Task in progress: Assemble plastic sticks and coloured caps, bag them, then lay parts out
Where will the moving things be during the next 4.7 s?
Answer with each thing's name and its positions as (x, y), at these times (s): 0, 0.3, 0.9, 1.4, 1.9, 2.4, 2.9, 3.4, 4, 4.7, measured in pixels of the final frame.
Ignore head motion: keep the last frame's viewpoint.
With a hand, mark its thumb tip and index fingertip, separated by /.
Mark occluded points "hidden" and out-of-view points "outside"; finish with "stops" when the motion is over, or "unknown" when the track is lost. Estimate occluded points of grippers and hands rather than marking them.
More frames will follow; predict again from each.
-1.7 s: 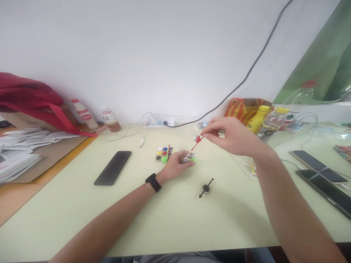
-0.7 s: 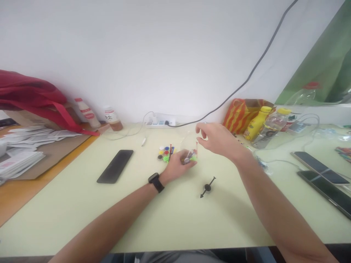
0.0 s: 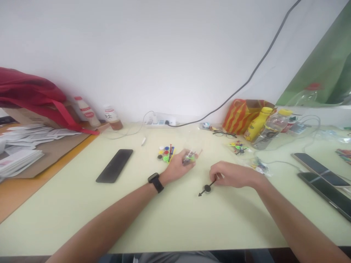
red arrow spinner: (197, 156) (200, 156) (200, 158) (201, 160) (201, 161) (203, 162) (205, 171) (198, 168) (213, 161) (215, 157)
black arrow spinner: (207, 188) (205, 170) (192, 151) (187, 160) (194, 158) (196, 159) (198, 168) (192, 166) (205, 160) (209, 156)
clear zip bag of spinners: (191, 155) (193, 157) (193, 158) (192, 161) (194, 159) (198, 161) (197, 169) (193, 166) (206, 160) (208, 156)
left hand: (196, 163)/(193, 157) (199, 168)/(197, 158) (199, 168)/(194, 163) (198, 168)/(193, 164) (199, 168)/(198, 160) (198, 162)/(197, 158) (195, 156)/(198, 157) (194, 151)/(195, 153) (198, 168)/(196, 162) (196, 161)/(194, 153)
right hand: (219, 185)/(215, 186) (214, 164)/(213, 168) (198, 145)/(194, 149) (192, 154)/(190, 161) (204, 153)/(204, 155) (205, 149)/(205, 152) (204, 158)/(203, 157) (205, 169)/(204, 171) (211, 149)/(212, 146) (219, 144)/(221, 142)

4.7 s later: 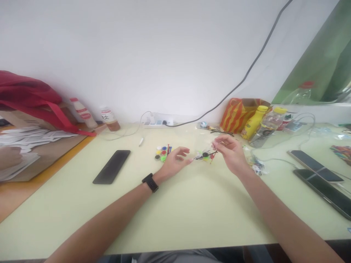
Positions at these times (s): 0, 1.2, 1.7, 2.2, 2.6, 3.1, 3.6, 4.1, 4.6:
red arrow spinner: (212, 156) (200, 171) (206, 163) (210, 160) (210, 159) (203, 166) (201, 167) (197, 170) (200, 171)
black arrow spinner: (205, 155) (193, 169) (201, 160) (205, 159) (205, 156) (197, 165) (195, 164) (190, 168) (194, 170)
clear zip bag of spinners: (205, 155) (193, 171) (199, 162) (203, 159) (202, 157) (195, 165) (194, 166) (189, 169) (193, 169)
left hand: (193, 161)/(191, 153) (193, 155)/(192, 155) (193, 160)/(194, 158) (196, 164)/(193, 165) (193, 158)/(191, 161) (193, 158)/(191, 159) (189, 154)/(187, 156) (187, 150)/(185, 152) (189, 152)/(189, 150)
right hand: (215, 143)/(217, 141) (201, 160)/(200, 154) (204, 152)/(205, 151) (210, 145)/(212, 148) (212, 143)/(214, 147) (202, 150)/(203, 152) (203, 151)/(203, 152) (201, 157)/(201, 152) (202, 153)/(200, 153)

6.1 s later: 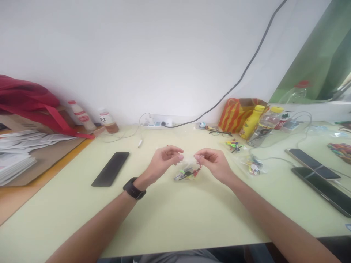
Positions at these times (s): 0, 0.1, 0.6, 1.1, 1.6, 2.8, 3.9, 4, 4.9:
clear zip bag of spinners: (188, 171) (187, 171) (187, 174) (187, 169) (186, 169) (186, 168) (186, 172) (187, 172) (211, 152)
left hand: (184, 158)/(185, 155) (187, 159)/(186, 159) (184, 158)/(182, 159) (179, 155)/(181, 152) (181, 155)/(181, 151) (180, 157)/(180, 156) (186, 162)/(182, 164) (185, 162)/(179, 165) (177, 155)/(176, 161)
right hand: (196, 158)/(195, 159) (196, 158)/(196, 160) (194, 158)/(193, 159) (199, 155)/(195, 152) (196, 155)/(195, 152) (196, 156)/(194, 156) (193, 161)/(193, 164) (194, 161)/(195, 164) (204, 162)/(201, 164)

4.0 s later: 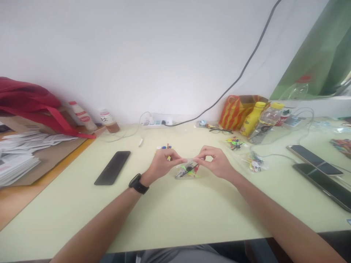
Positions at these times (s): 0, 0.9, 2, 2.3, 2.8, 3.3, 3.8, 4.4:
clear zip bag of spinners: (187, 169) (212, 150) (222, 148) stops
blue cap: (164, 148) (164, 148) (189, 164) (191, 167) (192, 167) (188, 164) (188, 161) (188, 161)
red cap: hidden hidden hidden (185, 166) (186, 164) (184, 161) (183, 159) (183, 159)
white cap: (159, 148) (159, 148) hidden hidden (182, 159) (180, 158) (178, 157) (176, 154)
green plastic stick: hidden hidden (186, 177) (194, 185) (192, 179) (192, 179) (194, 165) (190, 172)
black plastic stick: hidden hidden (194, 166) (198, 170) (199, 171) (198, 173) (198, 169) (197, 169)
left hand: (186, 161)/(180, 163) (178, 154)/(177, 160) (188, 171)/(195, 159) (185, 167)/(190, 157) (183, 162)/(187, 157) (185, 167)/(192, 158) (181, 160)/(182, 156) (178, 154)/(178, 153)
right hand: (195, 159)/(195, 163) (204, 160)/(202, 162) (190, 173)/(187, 155) (191, 178)/(186, 156) (199, 166)/(194, 163) (200, 164)/(197, 167) (203, 161)/(202, 163) (199, 164)/(197, 165)

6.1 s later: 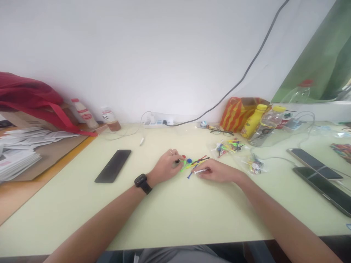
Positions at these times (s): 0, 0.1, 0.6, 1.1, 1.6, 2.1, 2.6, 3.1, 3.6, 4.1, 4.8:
green cap: (185, 164) (185, 164) (185, 164) (185, 164) (185, 164) (185, 164) (184, 156) hidden hidden hidden hidden
white cap: hidden hidden (181, 157) (188, 163) (189, 163) (177, 151) (176, 149) (189, 164) (188, 160) stops
white plastic stick: hidden (200, 168) (192, 162) (187, 168) (190, 166) (189, 167) (188, 168) (187, 168) (187, 165) stops
blue plastic stick: hidden (190, 166) hidden hidden hidden (199, 155) stops
black plastic stick: hidden (201, 156) (198, 149) stops
left hand: (184, 163)/(186, 161) (183, 161)/(186, 159) (184, 159)/(185, 156) (194, 170)/(196, 164) (193, 168)/(196, 162) (180, 154)/(178, 151) (179, 152)/(178, 149) (189, 163)/(193, 162) (187, 159)/(189, 156) (188, 160)/(189, 158) (188, 159)/(189, 160)

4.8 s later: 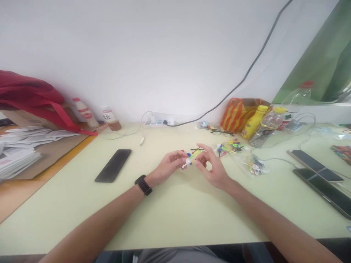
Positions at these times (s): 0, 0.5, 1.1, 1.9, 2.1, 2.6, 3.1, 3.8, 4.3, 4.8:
right hand: (197, 163)/(197, 146) (194, 163)/(198, 165) (196, 159)/(195, 152) (197, 161)/(207, 171) (193, 165)/(194, 163) (195, 165)/(191, 154) (197, 160)/(206, 173) (196, 161)/(195, 152) (198, 158)/(206, 176) (192, 164)/(192, 161)

